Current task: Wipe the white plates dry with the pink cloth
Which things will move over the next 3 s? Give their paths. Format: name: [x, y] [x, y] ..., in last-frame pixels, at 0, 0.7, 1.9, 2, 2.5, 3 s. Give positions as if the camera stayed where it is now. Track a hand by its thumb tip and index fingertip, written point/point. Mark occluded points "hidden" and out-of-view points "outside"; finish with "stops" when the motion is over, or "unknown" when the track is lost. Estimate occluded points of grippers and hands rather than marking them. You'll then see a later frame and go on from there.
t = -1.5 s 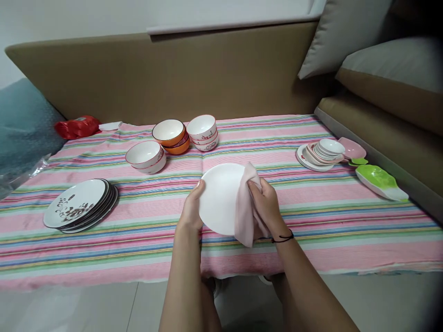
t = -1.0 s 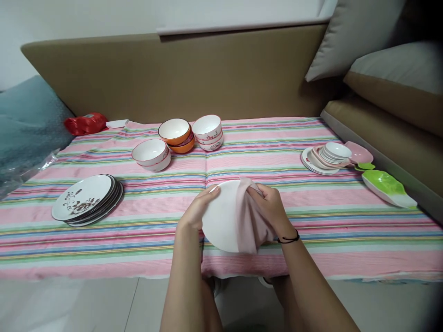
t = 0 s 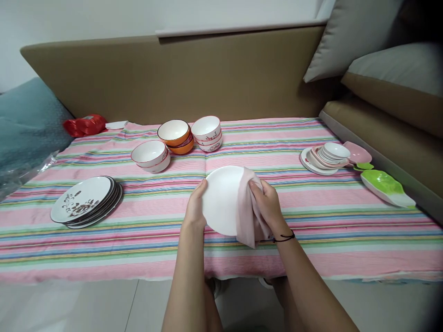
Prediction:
white plate: [232, 201] [234, 197] [239, 202] [242, 206] [231, 189] [240, 181]
pink cloth: [249, 209] [252, 208] [260, 205] [261, 208] [254, 204] [260, 200]
left hand: [209, 180]/[216, 178] [208, 177]/[216, 177] [202, 174]/[216, 184] [213, 178]/[221, 193] [203, 177]/[211, 190] [217, 183]/[215, 183]
right hand: [252, 182]/[257, 193] [256, 182]/[256, 191] [260, 179]/[264, 188] [259, 181]/[265, 191] [254, 179]/[254, 185] [266, 177]/[264, 178]

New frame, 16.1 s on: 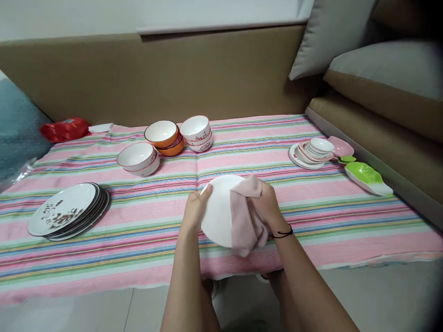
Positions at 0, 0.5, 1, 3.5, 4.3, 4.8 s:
white plate: [229, 210] [226, 186] [223, 190] [201, 174] [293, 165] [329, 184]
pink cloth: [246, 217] [233, 208] [240, 212] hidden [257, 203] [256, 200]
left hand: [213, 185]/[216, 197] [202, 180]/[209, 182] [199, 181]/[206, 183] [173, 185]/[185, 174] [225, 202]/[225, 194] [222, 195]/[223, 195]
right hand: [244, 187]/[244, 188] [213, 207]/[208, 186] [224, 199]/[228, 177] unknown

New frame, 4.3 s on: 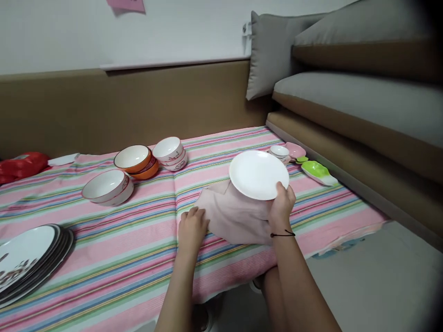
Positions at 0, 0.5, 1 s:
white plate: [259, 174] [292, 185] hidden
right hand: [278, 183]/[275, 179] [297, 196]/[298, 195] unknown

